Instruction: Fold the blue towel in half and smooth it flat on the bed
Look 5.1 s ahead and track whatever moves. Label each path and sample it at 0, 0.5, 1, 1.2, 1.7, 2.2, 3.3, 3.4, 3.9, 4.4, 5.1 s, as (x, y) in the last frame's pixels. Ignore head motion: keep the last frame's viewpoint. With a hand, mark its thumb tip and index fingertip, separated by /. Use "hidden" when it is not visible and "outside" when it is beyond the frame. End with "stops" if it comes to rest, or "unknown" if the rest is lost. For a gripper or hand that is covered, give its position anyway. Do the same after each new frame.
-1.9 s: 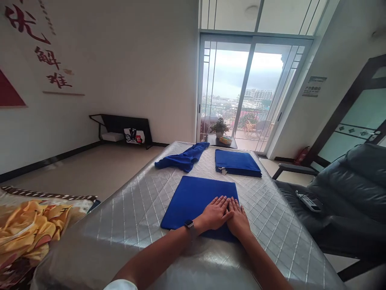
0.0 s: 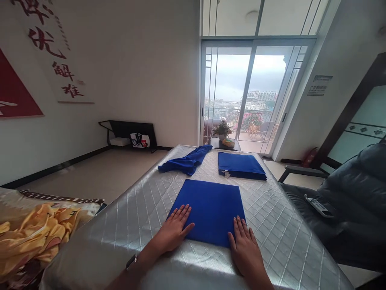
left hand: (194, 225)/(192, 208) (189, 229)/(185, 208) (191, 231)/(185, 208) (191, 231)/(185, 208) (193, 227)/(186, 207) (241, 219)/(239, 202) (192, 205)/(185, 194) (192, 205)/(185, 193) (191, 206)/(185, 194) (192, 206)/(185, 194) (237, 204)/(235, 193)
right hand: (230, 234)/(234, 219) (231, 234)/(235, 220) (231, 234)/(235, 219) (230, 232)/(234, 218) (228, 210)/(232, 200) (232, 216)/(231, 202) (230, 211)/(232, 201) (230, 209)/(232, 200) (229, 199)/(232, 191) (229, 198)/(232, 191) (231, 201)/(231, 192)

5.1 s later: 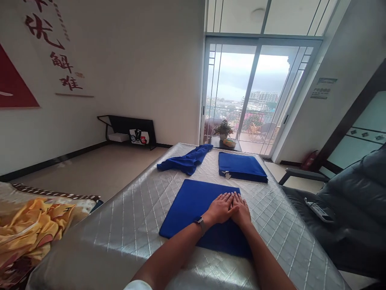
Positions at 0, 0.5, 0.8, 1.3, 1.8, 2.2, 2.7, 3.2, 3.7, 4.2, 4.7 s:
left hand: (238, 208)/(236, 196) (204, 193)/(198, 185) (197, 191)/(190, 183) (197, 191)/(190, 183) (197, 191)/(190, 183) (197, 191)/(190, 183) (199, 189)/(190, 182) (237, 194)/(233, 188) (198, 185)/(192, 179) stops
right hand: (231, 204)/(232, 195) (229, 201)/(232, 193) (229, 201)/(232, 193) (229, 201)/(233, 193) (229, 193)/(232, 189) (228, 194)/(232, 187) (229, 194)/(233, 187) (230, 197)/(232, 188) (229, 194)/(232, 188) (230, 194)/(234, 188) (230, 197)/(234, 190)

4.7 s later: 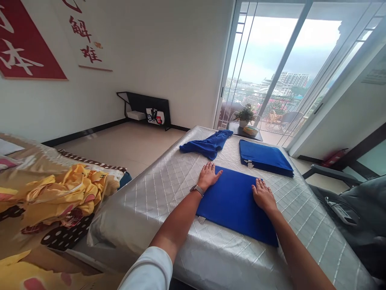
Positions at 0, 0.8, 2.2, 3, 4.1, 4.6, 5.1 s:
left hand: (221, 169)/(213, 163) (221, 171)/(213, 164) (256, 191)/(252, 182) (218, 175)/(211, 168) (218, 175)/(211, 166) (267, 216)/(262, 198) (213, 198)/(207, 183)

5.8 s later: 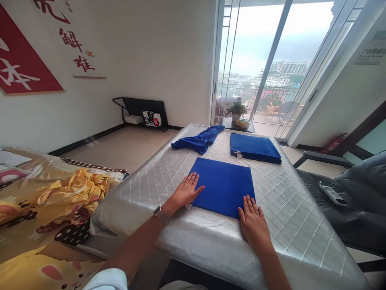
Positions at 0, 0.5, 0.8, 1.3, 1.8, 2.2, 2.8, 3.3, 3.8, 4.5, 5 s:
left hand: (205, 188)/(201, 175) (248, 213)/(246, 195) (211, 200)/(211, 185) (202, 201)/(198, 184) (236, 214)/(235, 194) (223, 209)/(223, 192) (202, 202)/(194, 184) (199, 199)/(195, 185) (240, 197)/(238, 183) (206, 177)/(199, 168) (204, 177)/(198, 168)
right hand: (241, 209)/(244, 197) (242, 211)/(244, 198) (241, 210)/(244, 198) (241, 210)/(244, 198) (242, 211)/(245, 199) (243, 210)/(246, 198) (244, 209)/(247, 197) (241, 185)/(246, 177) stops

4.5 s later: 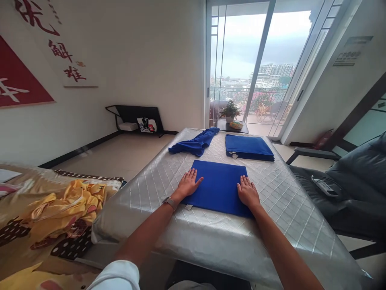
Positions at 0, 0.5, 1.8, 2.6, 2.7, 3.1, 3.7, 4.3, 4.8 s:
left hand: (203, 178)/(197, 171) (202, 179)/(196, 170) (241, 172)/(237, 167) (207, 165)/(200, 160) (207, 165)/(200, 160) (207, 165)/(200, 159) (245, 173)/(244, 168) (206, 165)/(201, 160) (207, 165)/(201, 160)
right hand: (238, 184)/(241, 177) (238, 184)/(242, 177) (240, 173)/(242, 167) (237, 170)/(240, 164) (236, 171)/(239, 165) (236, 172)/(240, 167) (237, 176)/(238, 167) (237, 172)/(240, 167) (235, 175)/(240, 169)

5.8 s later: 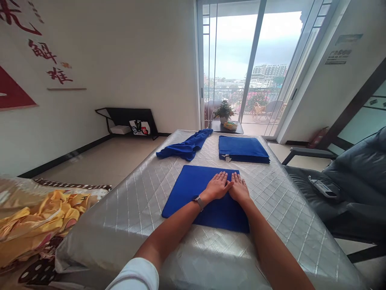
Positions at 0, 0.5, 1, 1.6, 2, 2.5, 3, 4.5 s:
left hand: (233, 183)/(229, 174) (191, 178)/(185, 172) (192, 178)/(186, 171) (195, 182)/(189, 172) (245, 218)/(244, 198) (209, 216)/(211, 196) (191, 215)/(191, 198) (237, 262)/(253, 229)
right hand: (230, 182)/(233, 174) (229, 180)/(234, 173) (231, 185)/(235, 176) (231, 214)/(235, 200) (234, 217)/(232, 202) (232, 216)/(234, 202) (231, 216)/(234, 203) (226, 194)/(235, 183)

